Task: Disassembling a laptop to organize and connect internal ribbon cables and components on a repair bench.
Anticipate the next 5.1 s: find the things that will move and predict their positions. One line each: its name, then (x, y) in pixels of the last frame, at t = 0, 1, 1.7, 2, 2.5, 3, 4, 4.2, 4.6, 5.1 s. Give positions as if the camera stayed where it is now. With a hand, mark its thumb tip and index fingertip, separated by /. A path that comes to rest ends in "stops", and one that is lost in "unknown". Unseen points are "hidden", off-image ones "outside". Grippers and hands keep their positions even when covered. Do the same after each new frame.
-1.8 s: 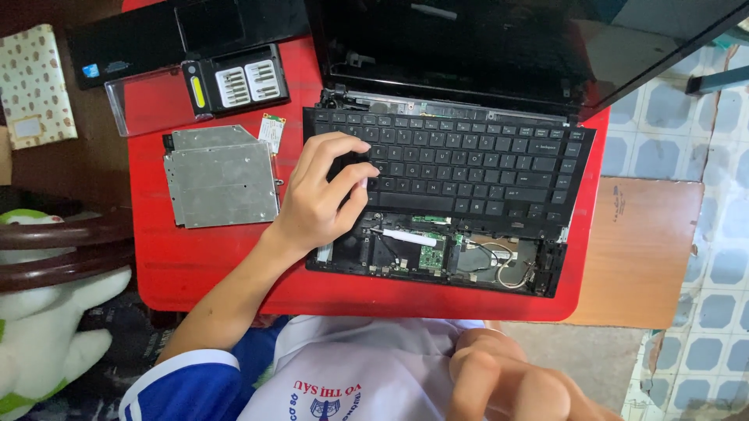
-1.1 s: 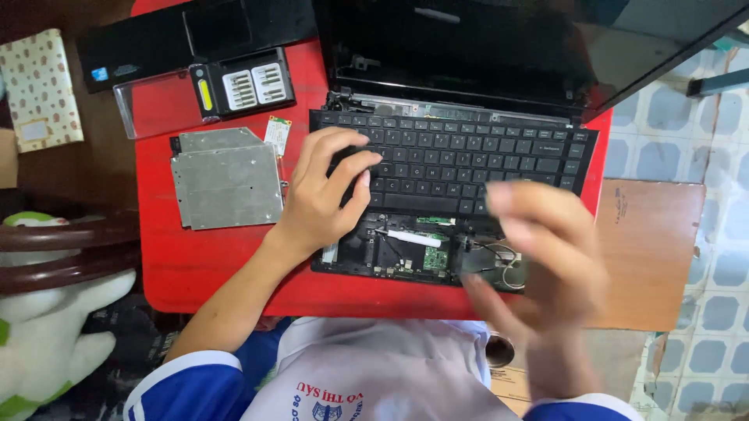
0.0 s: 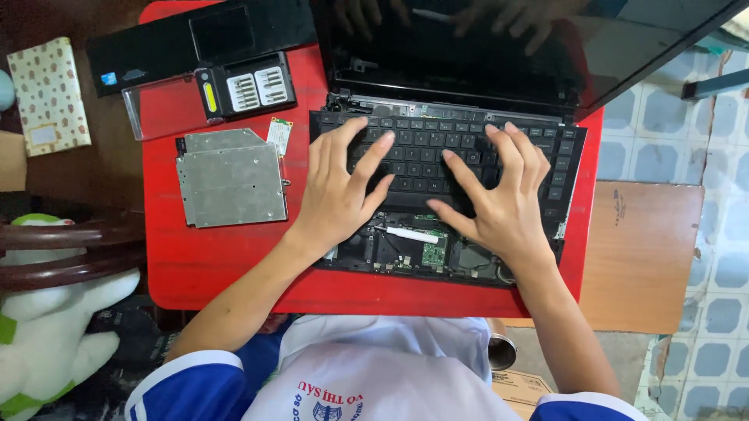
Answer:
left hand: (390, 169)/(390, 134) (398, 176)/(385, 126) (378, 172)/(396, 141) (382, 174)/(389, 160) (392, 180)/(384, 155) (395, 183)/(398, 165) (387, 170)/(387, 158) (386, 169)/(387, 159) (385, 169)/(386, 168) (388, 173)/(387, 156)
right hand: (432, 195)/(452, 153) (430, 198)/(439, 167) (446, 193)/(448, 172) (442, 193)/(440, 184) (443, 191)/(442, 177) (447, 188)/(444, 172) (451, 186)/(444, 168) (451, 186)/(442, 174) (446, 186)/(435, 164) (445, 188)/(446, 165)

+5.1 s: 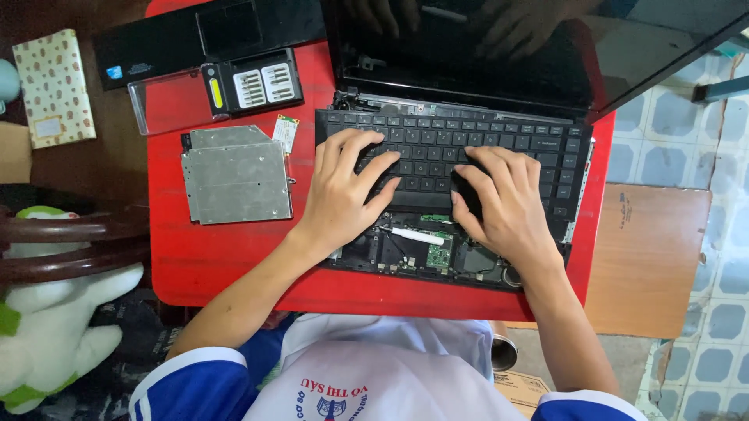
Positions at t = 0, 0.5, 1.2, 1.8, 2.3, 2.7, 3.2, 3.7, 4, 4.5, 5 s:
left hand: (394, 173)/(393, 155) (398, 177)/(385, 124) (403, 190)/(401, 133) (405, 189)/(400, 131) (406, 191)/(405, 163) (397, 176)/(404, 158) (395, 174)/(402, 165) (388, 169)/(398, 155) (393, 170)/(396, 156) (398, 178)/(401, 170) (397, 174)/(402, 156)

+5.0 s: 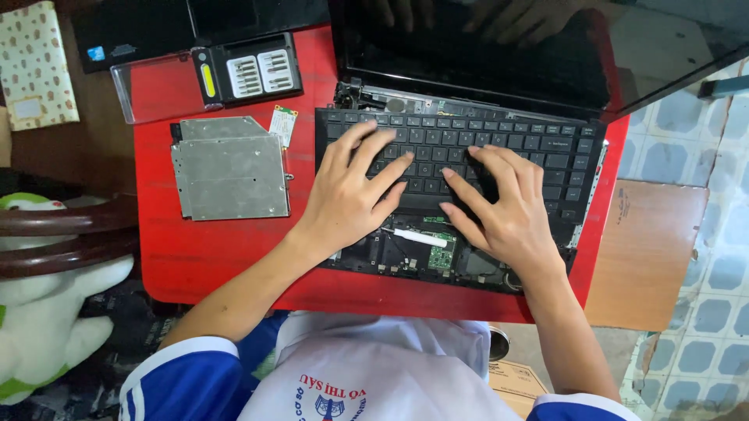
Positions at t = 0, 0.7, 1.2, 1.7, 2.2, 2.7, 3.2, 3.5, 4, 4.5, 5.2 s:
left hand: (402, 175)/(407, 157) (404, 180)/(407, 146) (386, 162)/(370, 149) (382, 159)/(375, 144) (415, 191)/(398, 136) (407, 184)/(386, 147) (400, 180)/(385, 170) (396, 178)/(386, 162) (417, 188)/(412, 147) (411, 191)/(406, 167) (410, 189)/(402, 164)
right hand: (446, 199)/(447, 172) (456, 192)/(458, 164) (486, 181)/(489, 184) (490, 176)/(499, 172) (471, 193)/(470, 181) (453, 201)/(462, 180) (442, 204)/(444, 177) (438, 181)/(438, 158) (421, 195)/(429, 173) (427, 197)/(438, 162) (428, 201)/(433, 182)

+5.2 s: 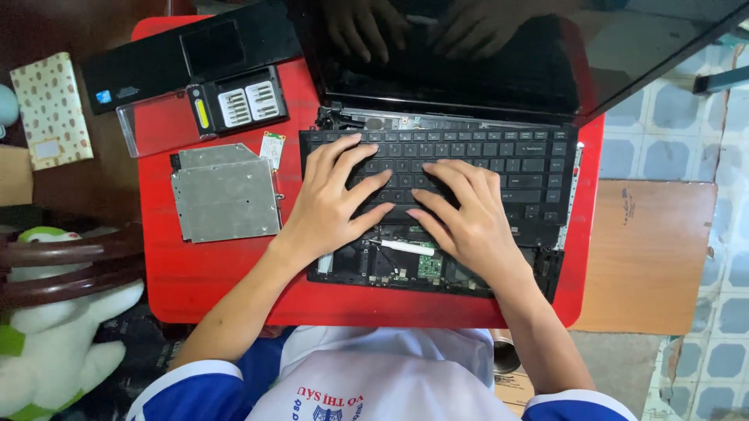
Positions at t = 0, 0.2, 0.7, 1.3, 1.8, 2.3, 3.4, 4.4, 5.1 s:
left hand: (394, 200)/(385, 177) (384, 191)/(371, 197) (368, 203)/(393, 181) (383, 197)/(393, 181) (385, 191)/(394, 168) (388, 197)/(397, 179) (385, 206)/(384, 180) (381, 185)/(375, 150) (387, 192)/(394, 169)
right hand: (411, 210)/(414, 192) (420, 206)/(420, 195) (411, 217)/(421, 214) (419, 210)/(416, 192) (422, 203)/(414, 190) (399, 227)/(405, 186) (408, 210)/(407, 184) (423, 196)/(424, 177) (420, 205)/(419, 179)

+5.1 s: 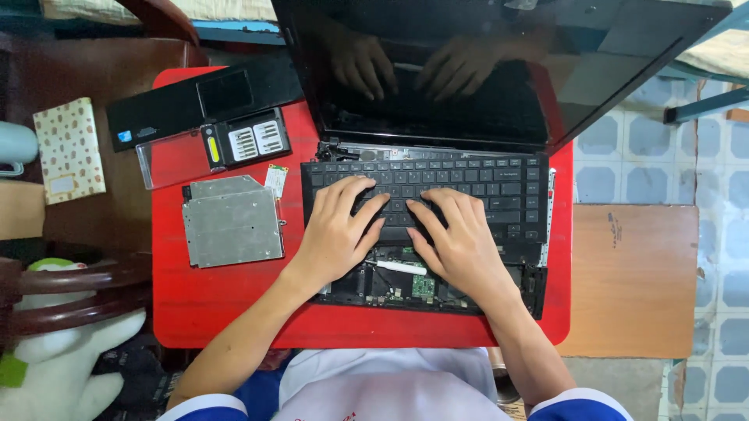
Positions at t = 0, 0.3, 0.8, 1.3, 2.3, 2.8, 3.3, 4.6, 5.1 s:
left hand: (382, 217)/(387, 195) (382, 215)/(389, 196) (378, 216)/(386, 200) (377, 215)/(384, 197) (380, 217)/(381, 204) (380, 217)/(387, 189) (379, 215)/(382, 184) (382, 220)/(366, 204) (387, 223)/(373, 201)

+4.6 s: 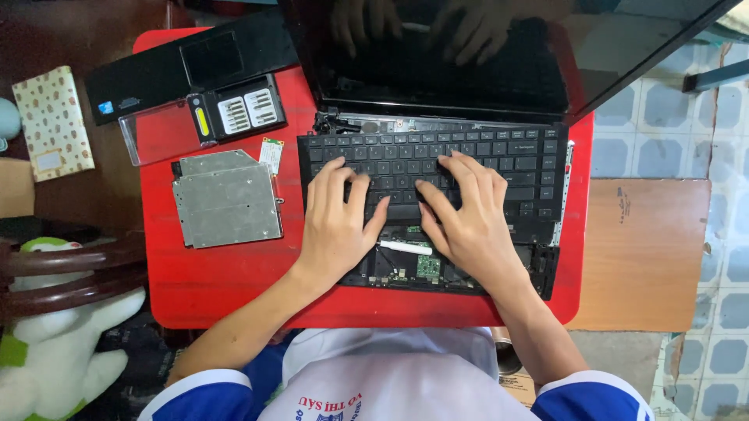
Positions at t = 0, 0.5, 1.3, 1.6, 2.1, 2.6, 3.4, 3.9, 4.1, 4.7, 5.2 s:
left hand: (385, 197)/(367, 180) (390, 201)/(375, 176) (384, 196)/(372, 172) (379, 193)/(372, 165) (399, 209)/(370, 171) (403, 210)/(374, 163) (397, 205)/(385, 170) (398, 206)/(390, 174) (394, 205)/(388, 164) (396, 210)/(381, 157) (354, 190)/(375, 164)
right hand: (423, 199)/(421, 188) (410, 215)/(411, 193) (405, 216)/(414, 176) (408, 208)/(412, 174) (401, 218)/(419, 171) (410, 207)/(419, 171) (406, 213)/(410, 182) (407, 211)/(412, 184) (406, 211)/(410, 182) (413, 207)/(412, 187) (422, 208)/(425, 204)

